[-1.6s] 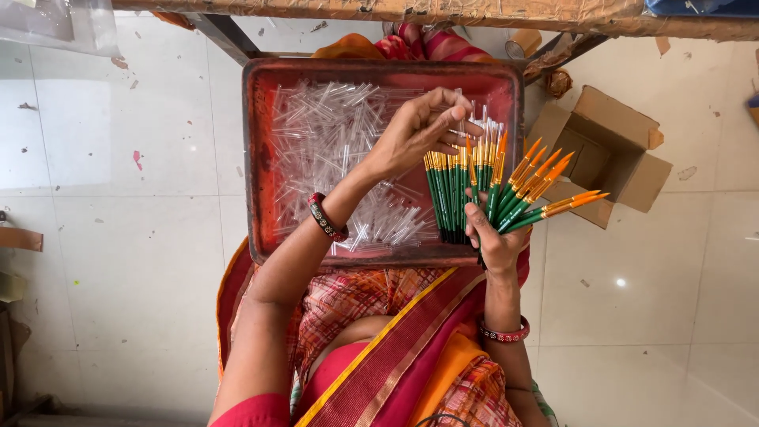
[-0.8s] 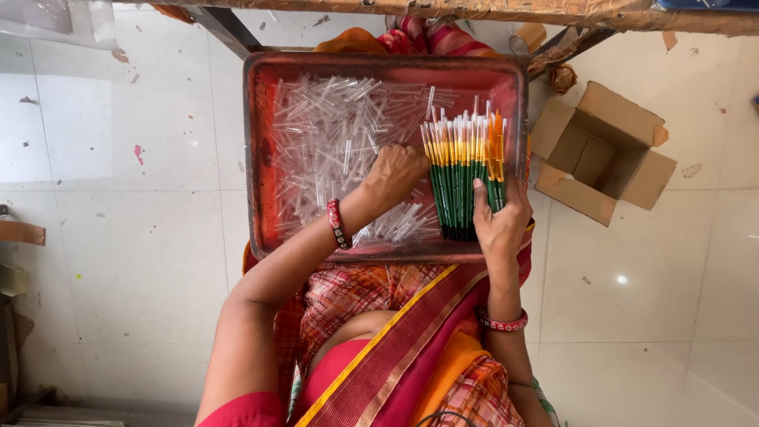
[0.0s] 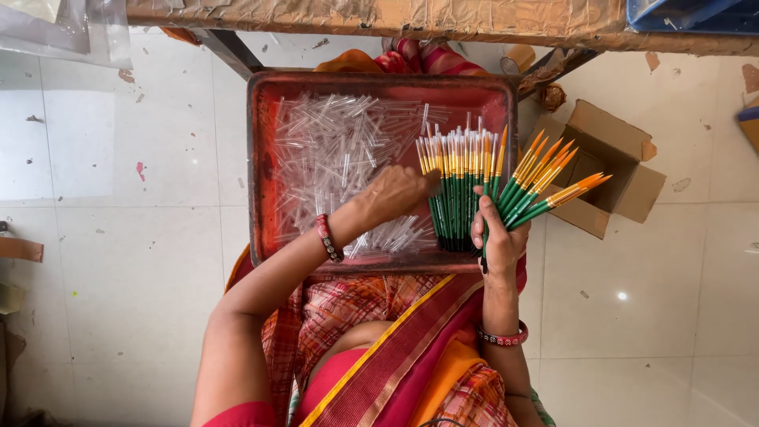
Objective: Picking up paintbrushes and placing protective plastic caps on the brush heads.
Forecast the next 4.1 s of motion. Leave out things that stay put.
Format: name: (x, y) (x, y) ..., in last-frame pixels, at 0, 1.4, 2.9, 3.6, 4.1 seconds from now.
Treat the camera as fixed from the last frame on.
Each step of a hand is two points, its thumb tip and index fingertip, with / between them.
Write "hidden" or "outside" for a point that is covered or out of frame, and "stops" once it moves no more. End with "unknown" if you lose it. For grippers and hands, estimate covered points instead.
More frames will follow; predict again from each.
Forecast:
small bunch of green paintbrushes: (519, 197) (516, 206) (510, 213) (494, 182) (504, 184)
left hand: (424, 192)/(419, 186) (448, 121)/(463, 121) (460, 143)/(466, 148) (420, 232)/(414, 213) (419, 203)/(416, 192)
right hand: (488, 198)/(483, 192) (475, 209)/(474, 203) (468, 215)/(472, 210) (469, 192)/(469, 182) (484, 192)/(475, 189)

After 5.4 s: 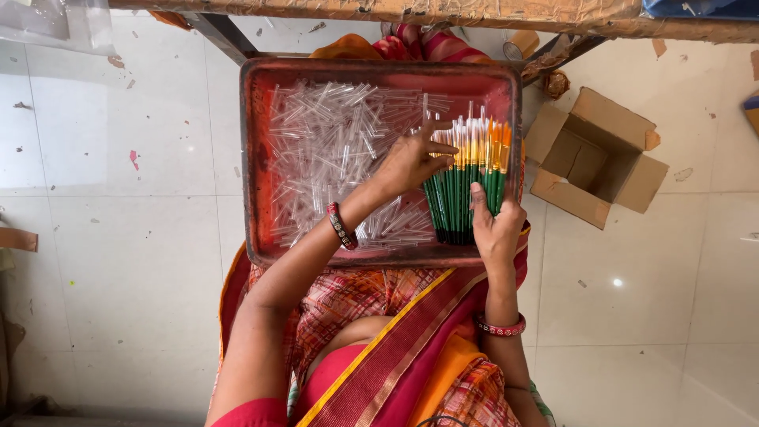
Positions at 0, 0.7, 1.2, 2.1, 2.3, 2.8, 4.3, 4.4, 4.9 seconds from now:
small bunch of green paintbrushes: (496, 180) (504, 199) (493, 175) (506, 199) (508, 202) (496, 179) (503, 199) (503, 198) (493, 169)
left hand: (451, 158)/(454, 134) (452, 113)/(454, 116) (416, 166)/(411, 152) (444, 116)/(459, 109) (443, 104)/(458, 102) (449, 153)/(449, 140) (456, 113)/(472, 116) (461, 120)/(471, 126) (415, 169)/(416, 166)
right hand: (476, 182)/(480, 174) (467, 206)/(461, 200) (478, 181)/(486, 178) (464, 206)/(463, 199) (465, 207)/(464, 200) (479, 179)/(481, 178) (471, 204)/(469, 196) (472, 204)/(470, 195) (477, 174)/(483, 170)

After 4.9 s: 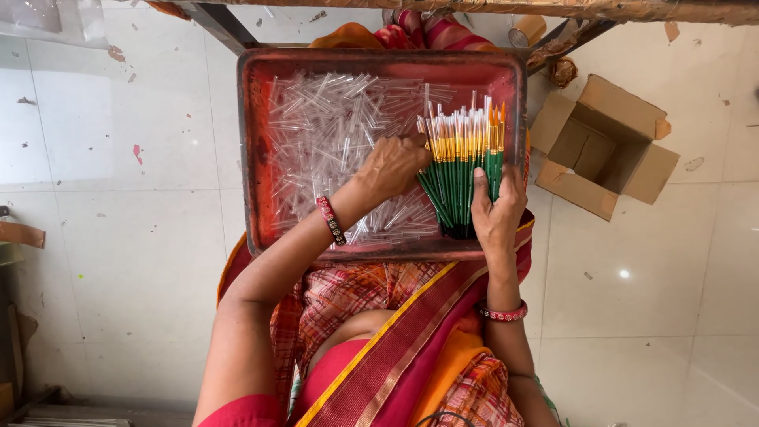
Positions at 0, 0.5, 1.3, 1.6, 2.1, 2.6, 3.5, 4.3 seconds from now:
small bunch of green paintbrushes: (495, 164) (489, 175) (496, 187) (495, 196) (499, 166) (497, 166) (490, 182) (485, 178)
left hand: (416, 166)/(418, 163) (425, 140)/(427, 142) (455, 140)/(464, 128) (449, 110)/(466, 112) (448, 183)/(431, 174) (426, 204)/(428, 207) (450, 145)/(459, 137) (460, 134)/(460, 130)
right hand: (478, 169)/(484, 164) (467, 183)/(462, 172) (474, 195)/(461, 193) (469, 205)/(457, 203) (484, 173)/(491, 171) (479, 178)/(480, 166) (470, 196)/(463, 193) (466, 189)/(463, 183)

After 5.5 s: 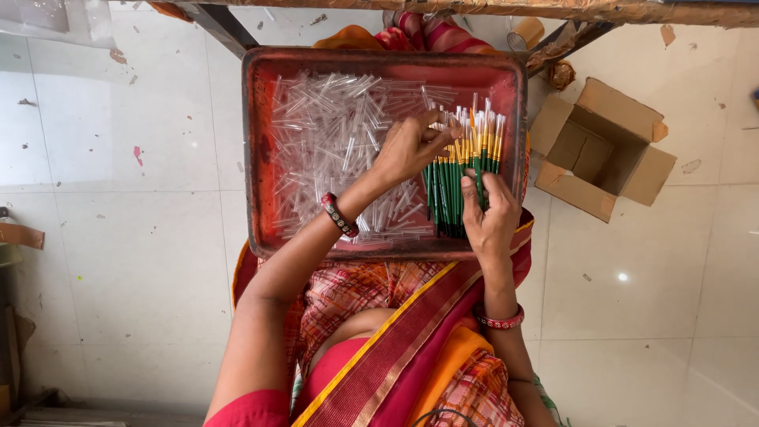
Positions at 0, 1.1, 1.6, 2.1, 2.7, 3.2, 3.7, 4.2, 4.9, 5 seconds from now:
left hand: (458, 136)/(449, 128) (454, 142)/(444, 139) (464, 197)/(458, 186) (471, 239)/(456, 232) (467, 237)/(454, 233) (473, 238)/(455, 234) (485, 253)/(474, 250) (483, 251)/(474, 248) (465, 252)/(461, 249) (464, 250)/(461, 246)

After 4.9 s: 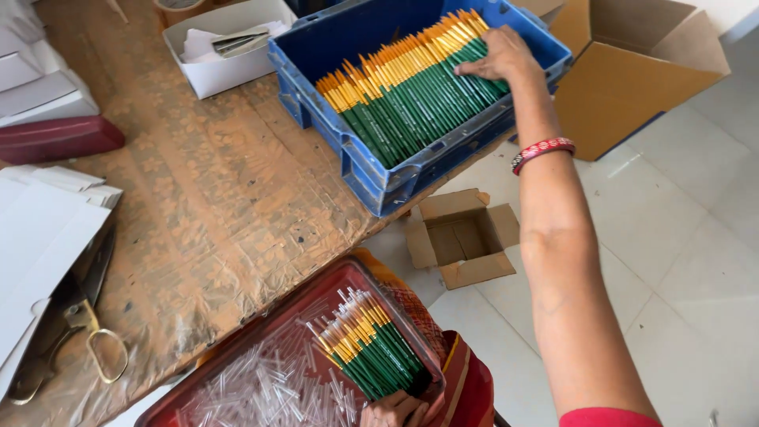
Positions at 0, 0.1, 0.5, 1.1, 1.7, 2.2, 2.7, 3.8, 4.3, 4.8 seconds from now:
large bunch of green paintbrushes: (477, 50) (465, 49) (452, 40) (471, 36) (442, 31) (256, 106) (266, 191) (356, 380) (359, 381) (370, 349)
left hand: (423, 407)/(419, 405) (422, 405)/(418, 403) (420, 399)/(418, 397) (419, 401)/(418, 402) (416, 399)/(415, 394) (422, 405)/(420, 395) (404, 401)/(404, 392) (366, 374)/(360, 366) (346, 377)/(346, 353) (327, 372)/(320, 346)
right hand: (456, 75)/(489, 42) (450, 73)/(477, 45) (441, 66)/(467, 45) (480, 60)/(491, 42) (453, 54)/(459, 24) (238, 137)/(236, 87) (242, 227)/(253, 223) outside/(347, 409) (346, 424)/(352, 405) (357, 387)/(357, 380)

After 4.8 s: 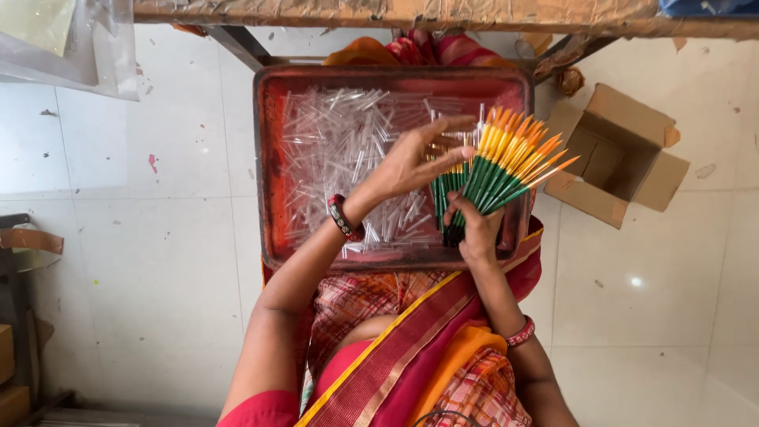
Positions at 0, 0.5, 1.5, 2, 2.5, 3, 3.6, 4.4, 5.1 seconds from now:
large bunch of green paintbrushes: (496, 178) (534, 176) (518, 216) (486, 201) (519, 193) (520, 196) (499, 200) (527, 183) (529, 196)
clear plastic cap: hidden hidden (455, 99) (461, 134) hidden hidden hidden hidden hidden
clear plastic cap: hidden hidden hidden hidden hidden (452, 139) (470, 147) hidden hidden
left hand: (468, 156)/(471, 130) (430, 186)/(427, 189) (451, 101)/(465, 102) (460, 141)/(448, 143) (414, 174)/(413, 178) (450, 151)/(451, 143) (466, 151)/(455, 155) (429, 207)/(430, 210) (457, 171)/(458, 163)
right hand: (454, 197)/(458, 192) (488, 177)/(489, 178) (471, 217)/(477, 207) (474, 203)/(485, 215) (492, 190)/(493, 196) (475, 206)/(481, 193) (468, 204)/(476, 193) (488, 189)/(491, 190) (482, 202)/(487, 190)

